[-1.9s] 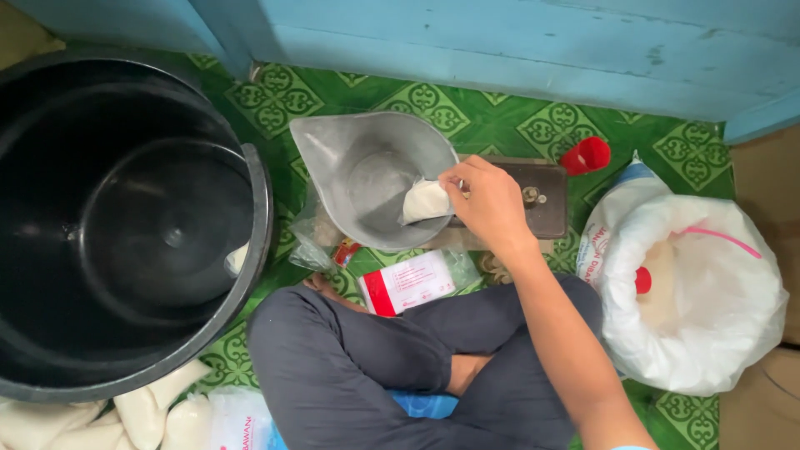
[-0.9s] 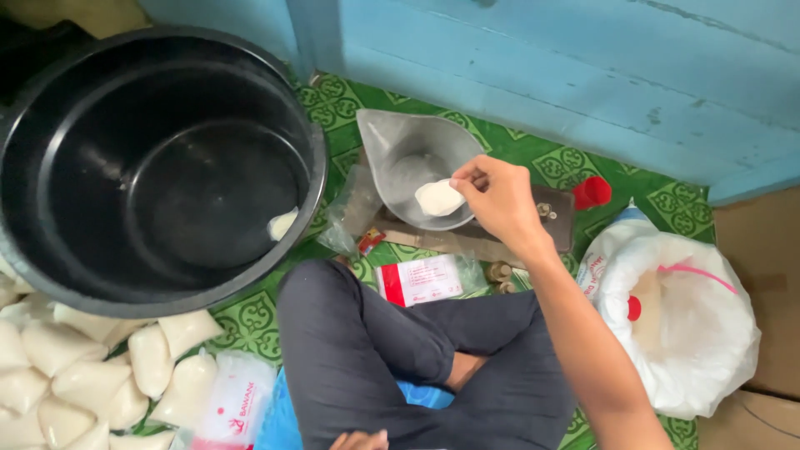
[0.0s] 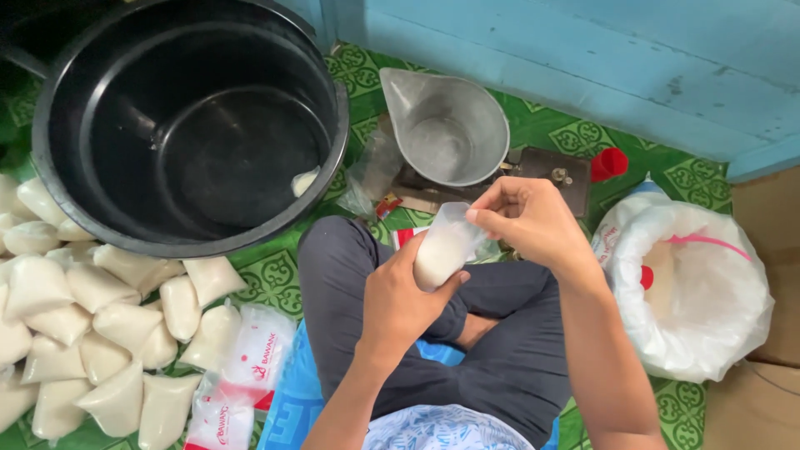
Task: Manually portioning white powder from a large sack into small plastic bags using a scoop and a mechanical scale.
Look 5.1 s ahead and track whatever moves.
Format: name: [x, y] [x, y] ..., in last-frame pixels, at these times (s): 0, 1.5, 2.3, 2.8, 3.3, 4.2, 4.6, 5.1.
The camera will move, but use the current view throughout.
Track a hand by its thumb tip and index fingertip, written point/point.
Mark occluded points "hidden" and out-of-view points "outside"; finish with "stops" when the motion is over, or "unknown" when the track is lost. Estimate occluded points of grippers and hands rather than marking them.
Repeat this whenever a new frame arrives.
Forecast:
small clear plastic bag of white powder: [442, 250] [472, 159] [467, 158] stops
red plastic scoop cup: [645, 276] [645, 276] [645, 276] [645, 276] [645, 276] [647, 273] [667, 281] [683, 283]
left hand: [466, 279]/[430, 232] [459, 132]/[462, 126] [465, 143]/[454, 108] [486, 134]/[484, 113] [602, 292]/[593, 270] [594, 277]/[582, 263] stops
right hand: [481, 219]/[475, 213] [498, 133]/[498, 129] [494, 141]/[498, 119] [499, 139]/[506, 132] [650, 234]/[675, 224] [632, 279]/[654, 284] [655, 288]/[677, 290] [681, 292]/[697, 292]

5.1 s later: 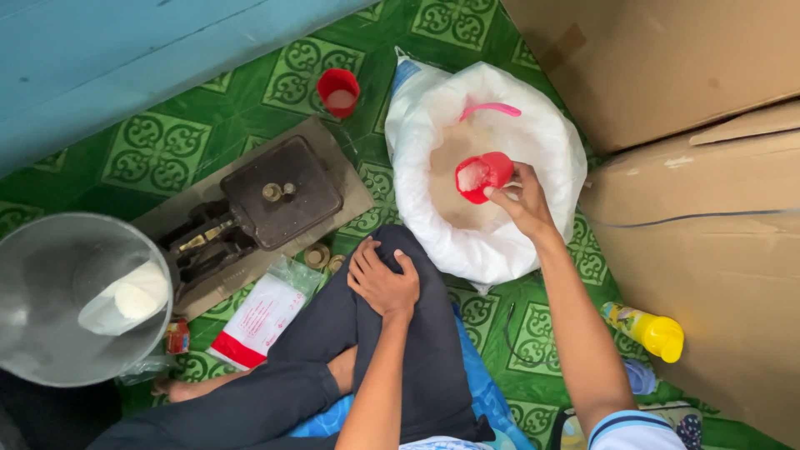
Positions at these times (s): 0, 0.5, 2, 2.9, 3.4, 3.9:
red plastic scoop cup: [482, 176] [438, 189] [70, 307] [72, 302] [75, 302] [55, 322]
left hand: [398, 251]/[378, 243] [415, 262]/[383, 242] [345, 388]/[345, 379] stops
right hand: [483, 193]/[501, 169] [443, 214]/[452, 165] [111, 339]/[33, 285] [111, 338]/[46, 275] [117, 341]/[47, 276] [103, 348]/[7, 309]

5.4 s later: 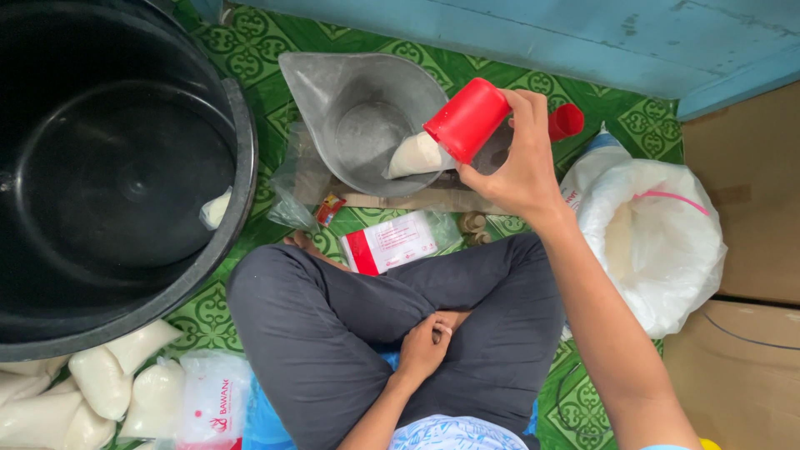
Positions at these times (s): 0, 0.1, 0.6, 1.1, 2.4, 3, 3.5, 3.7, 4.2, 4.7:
red plastic scoop cup: [468, 121] [471, 120] [485, 121] [541, 157] [615, 254] [642, 274] [642, 275] [635, 277] [621, 278] [636, 267]
left hand: [444, 331]/[445, 325] [443, 332]/[445, 326] [445, 332]/[446, 326] [445, 333]/[445, 327] [437, 331]/[439, 325] [672, 309]/[693, 281] [667, 297]/[677, 265] [662, 276]/[642, 238] [678, 288]/[668, 244] [614, 259]/[615, 254]
right hand: [460, 158]/[495, 92] [464, 158]/[500, 91] [485, 155]/[517, 100] [558, 188]/[576, 141] [645, 270]/[653, 254] [653, 295]/[707, 268] [649, 294]/[702, 270] [645, 294]/[689, 274] [633, 292]/[665, 276] [640, 283]/[691, 263]

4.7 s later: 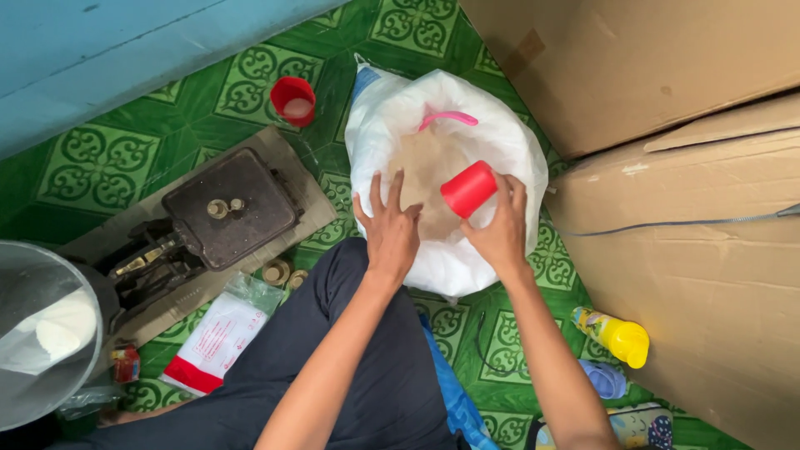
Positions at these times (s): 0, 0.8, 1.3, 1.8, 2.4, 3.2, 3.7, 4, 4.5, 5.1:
red plastic scoop cup: [469, 189] [425, 194] [419, 198] [419, 198] [419, 198] [419, 198] [419, 198] [420, 198] [424, 189] [444, 183]
left hand: [418, 219]/[419, 210] [432, 189]/[415, 195] [495, 211]/[472, 165] [420, 248]/[407, 211] [280, 440]/[275, 420] [233, 432]/[233, 420] [252, 416]/[250, 404] [256, 405]/[250, 392] [253, 384]/[250, 383] [254, 382]/[251, 385]
right hand: [462, 221]/[492, 171] [453, 190]/[453, 189] [447, 198]/[454, 160] [471, 180]/[457, 184] [292, 360]/[287, 341] [163, 352]/[148, 345] [264, 381]/[253, 372] [396, 236]/[401, 214] [405, 208]/[444, 187] [433, 197]/[458, 186]

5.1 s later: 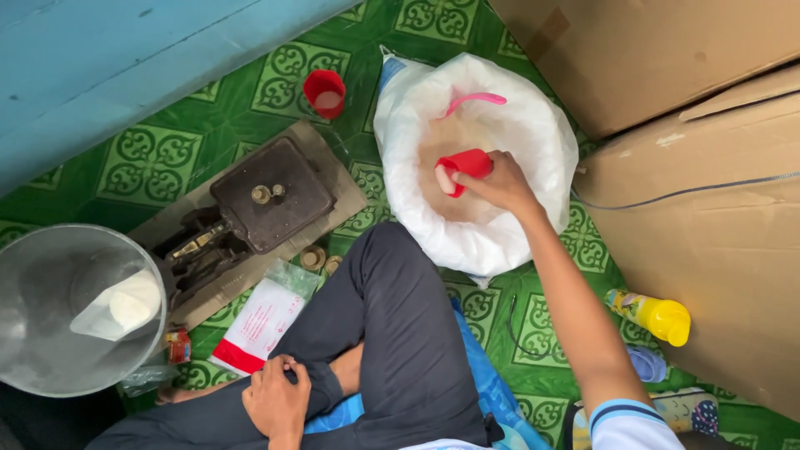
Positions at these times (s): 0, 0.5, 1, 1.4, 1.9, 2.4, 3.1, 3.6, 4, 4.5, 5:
red plastic scoop cup: [464, 171] [481, 161] [465, 130] [296, 157] [146, 243] [138, 245] [135, 244] [149, 234] [157, 223] [135, 248] [157, 228]
left hand: [291, 366]/[288, 369] [290, 364]/[288, 367] [296, 364]/[291, 366] [290, 374]/[281, 371] [283, 385]/[278, 383] stops
right hand: [457, 180]/[480, 170] [484, 173]/[500, 153] [464, 155]/[471, 125] [225, 257]/[225, 183] [54, 384]/[4, 316] [58, 375]/outside [57, 371]/outside [71, 353]/[24, 302] [76, 343]/[44, 282] [60, 375]/outside [80, 342]/[51, 284]

